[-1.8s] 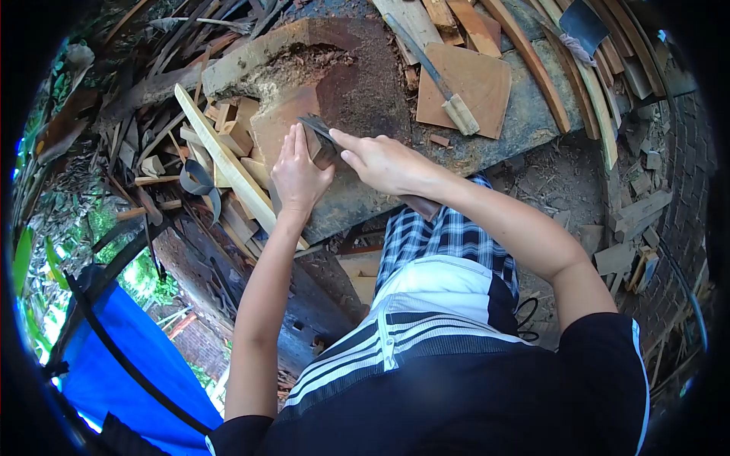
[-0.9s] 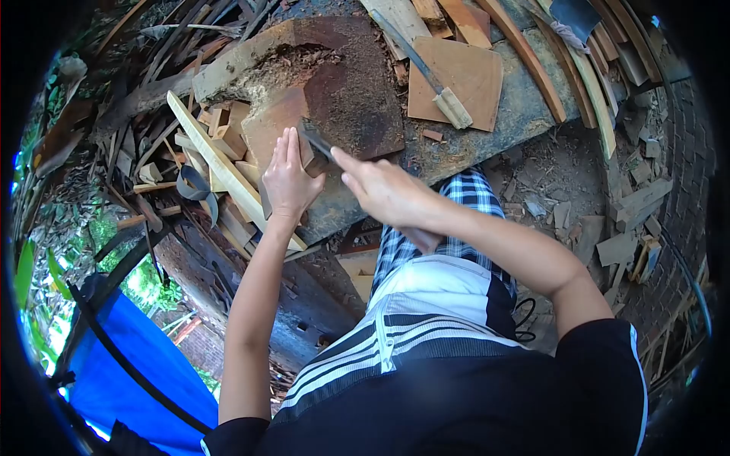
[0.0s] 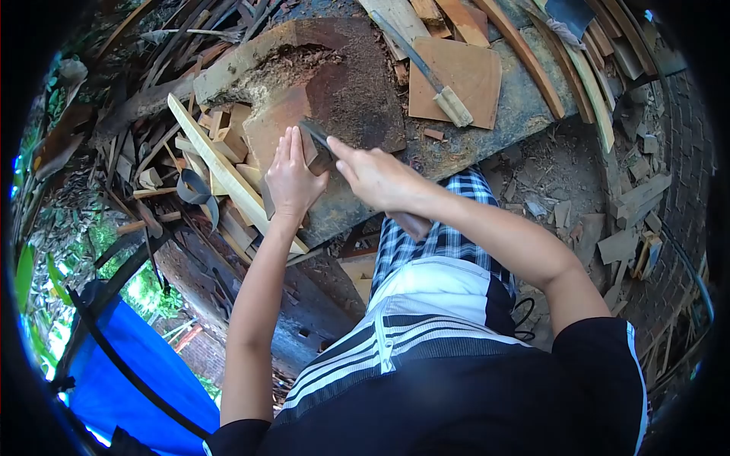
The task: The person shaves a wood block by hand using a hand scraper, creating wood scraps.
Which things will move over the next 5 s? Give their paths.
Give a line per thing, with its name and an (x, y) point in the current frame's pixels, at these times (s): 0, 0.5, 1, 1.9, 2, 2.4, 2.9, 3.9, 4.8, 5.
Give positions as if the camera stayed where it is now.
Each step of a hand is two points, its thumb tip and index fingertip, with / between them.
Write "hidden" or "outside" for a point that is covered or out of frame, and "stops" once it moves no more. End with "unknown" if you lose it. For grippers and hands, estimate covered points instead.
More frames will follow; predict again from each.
scraper blade with dark brown handle: (364, 177) (362, 165) (375, 191) (371, 186) (374, 191) (369, 178) (368, 179) (373, 189) (372, 201) (360, 205)
right hand: (341, 161)/(335, 137) (341, 154)/(337, 137) (352, 179)/(344, 151) (350, 175)/(344, 150) (352, 178)/(344, 152) (345, 165)/(336, 140) (346, 166)/(337, 142) (348, 178)/(338, 148) (352, 186)/(346, 157) (340, 190)/(338, 160)

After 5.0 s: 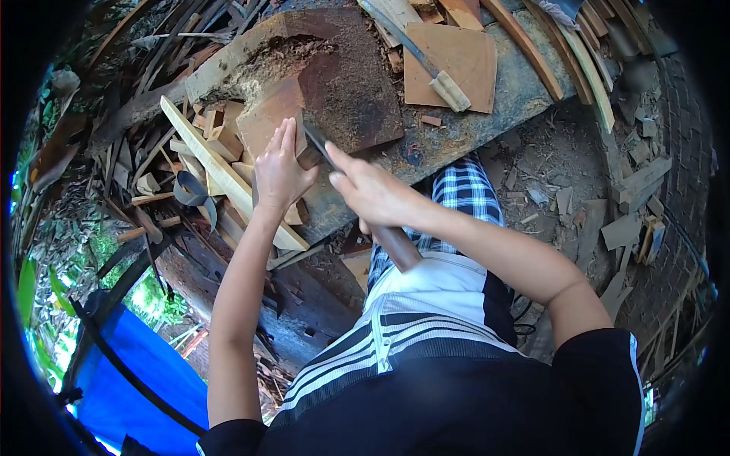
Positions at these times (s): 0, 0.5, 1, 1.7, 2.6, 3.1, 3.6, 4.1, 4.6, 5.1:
scraper blade with dark brown handle: (358, 193) (357, 197) (348, 183) (366, 202) (368, 195) (367, 190) (369, 194) (358, 178) (352, 163) (356, 161)
right hand: (337, 177)/(333, 148) (333, 175)/(333, 143) (327, 164)/(328, 135) (343, 179)/(336, 150) (343, 171)/(335, 141) (344, 171)/(337, 144) (340, 164)/(332, 137) (333, 150)/(328, 130) (327, 139)/(322, 119) (331, 138)/(324, 118)

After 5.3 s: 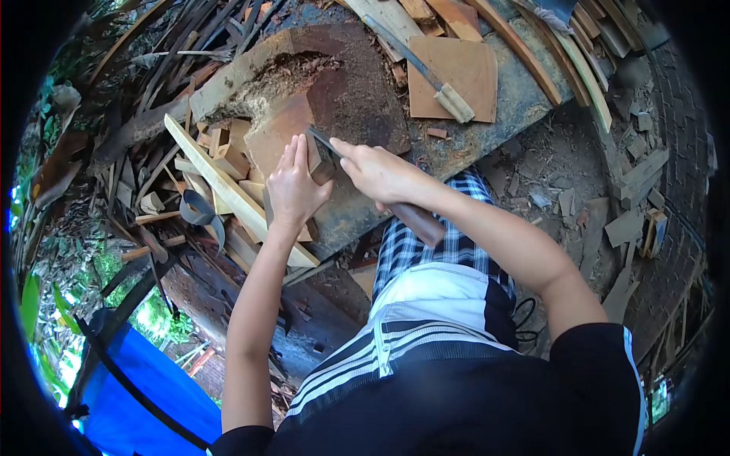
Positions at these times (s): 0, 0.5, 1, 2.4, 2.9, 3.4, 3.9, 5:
rough brown wood block: (309, 169) (286, 154) (277, 200) (302, 166) (300, 167) (300, 168) stops
scraper blade with dark brown handle: (374, 182) (403, 162) (344, 174) (390, 171) (371, 194) (382, 192) (381, 202) (380, 195)
left hand: (327, 183)/(303, 141) (297, 171)/(288, 143) (263, 207)/(265, 158) (314, 172)/(307, 135) (315, 168)/(304, 129) (317, 172)/(305, 134) stops
right hand: (346, 161)/(336, 141) (377, 142)/(368, 123) (298, 202)/(292, 146) (368, 160)/(365, 130) (346, 171)/(343, 144) (355, 172)/(349, 148) (357, 182)/(354, 156) (353, 174)/(352, 149)

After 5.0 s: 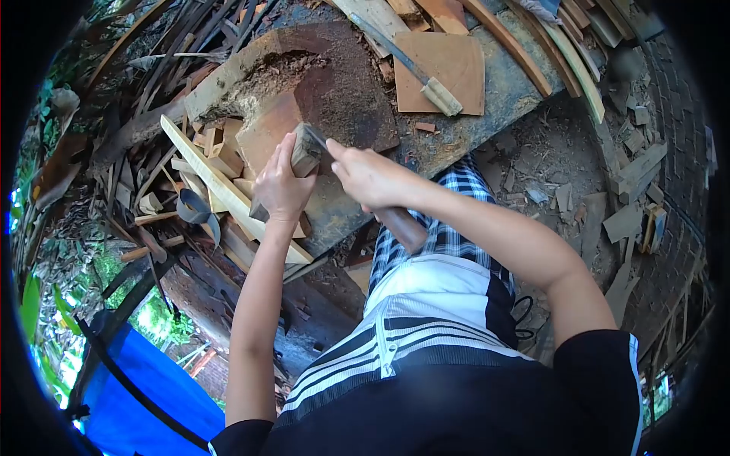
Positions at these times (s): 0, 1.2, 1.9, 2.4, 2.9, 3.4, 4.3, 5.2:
scraper blade with dark brown handle: (364, 187) (367, 191) (370, 194) (368, 201) (369, 199) (373, 161) (370, 171) (392, 186)
left hand: (309, 166)/(292, 135) (310, 168)/(294, 135) (306, 172)/(294, 139) (312, 180)/(302, 141) (328, 179)/(303, 140) (316, 134)/(276, 121) (296, 113)/(296, 121) (277, 115)/(276, 124)
right hand: (336, 167)/(336, 143) (339, 173)/(334, 146) (343, 179)/(337, 151) (343, 184)/(340, 155) (346, 180)/(342, 152) (351, 143)/(349, 120) (352, 151)/(342, 129) (371, 163)/(357, 146)

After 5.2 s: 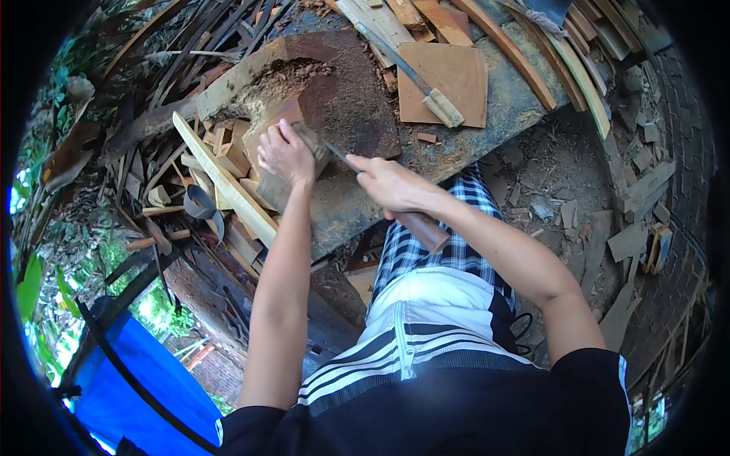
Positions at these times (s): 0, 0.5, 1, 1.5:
scraper blade with dark brown handle: (386, 195) (370, 190) stops
right hand: (365, 172)/(354, 154) (350, 173)/(341, 153) (350, 176)/(337, 154) (343, 171)/(331, 149)

